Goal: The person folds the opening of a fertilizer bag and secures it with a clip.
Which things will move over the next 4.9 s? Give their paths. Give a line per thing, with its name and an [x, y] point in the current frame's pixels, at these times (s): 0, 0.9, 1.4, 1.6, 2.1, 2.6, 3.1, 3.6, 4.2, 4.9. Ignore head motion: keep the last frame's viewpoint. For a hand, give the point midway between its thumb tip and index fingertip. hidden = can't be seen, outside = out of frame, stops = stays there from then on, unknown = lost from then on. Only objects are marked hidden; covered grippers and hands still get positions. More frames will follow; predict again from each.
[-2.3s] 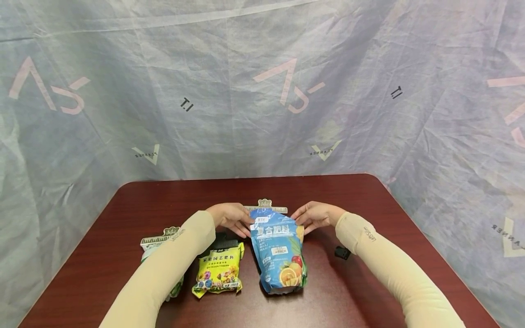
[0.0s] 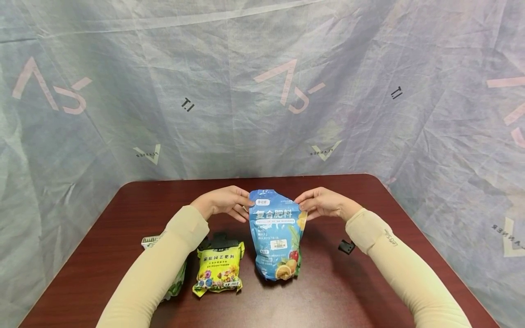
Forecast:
left hand: [253, 206] [254, 203] [253, 201] [253, 201] [254, 203] [255, 203] [256, 198] [261, 191] [266, 203] [264, 211]

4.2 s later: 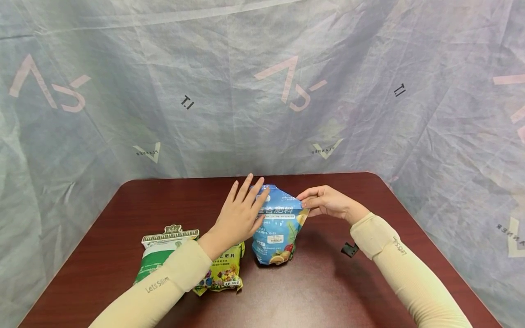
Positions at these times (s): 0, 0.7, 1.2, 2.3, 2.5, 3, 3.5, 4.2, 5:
blue fertilizer bag: [276, 226] [276, 228] [276, 231] [275, 234] stops
left hand: [267, 203] [265, 211] [263, 212] [264, 214] [264, 214] [263, 215] [263, 214] [263, 215] [262, 220]
right hand: [301, 203] [301, 205] [299, 206] [300, 206] [299, 206] [299, 202] [293, 206] [285, 216] [287, 215]

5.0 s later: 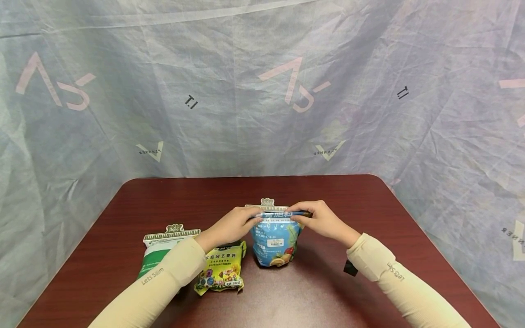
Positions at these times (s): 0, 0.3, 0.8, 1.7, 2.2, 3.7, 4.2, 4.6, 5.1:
left hand: [265, 221] [265, 220] [262, 220] [258, 223] [255, 224] stops
right hand: [290, 216] [291, 217] [293, 218] [294, 218] [294, 217] [286, 193] [279, 195] [273, 199] [269, 201]

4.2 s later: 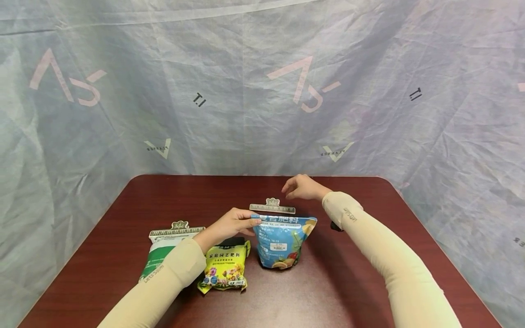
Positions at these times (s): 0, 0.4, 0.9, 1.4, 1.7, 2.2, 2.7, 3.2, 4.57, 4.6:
right hand: [285, 196] [279, 199] [274, 201] [268, 203] stops

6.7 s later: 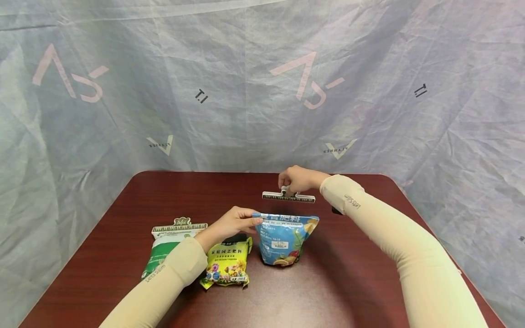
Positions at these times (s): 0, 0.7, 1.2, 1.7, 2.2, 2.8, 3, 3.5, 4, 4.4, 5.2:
piano-key patterned clip: [288, 195] [294, 192] [295, 190] [292, 192] [290, 202] [287, 209] [287, 212] [286, 214] stops
right hand: [283, 194] [290, 190] [290, 188] [287, 189] [283, 198] [281, 204] [280, 207] [279, 209] stops

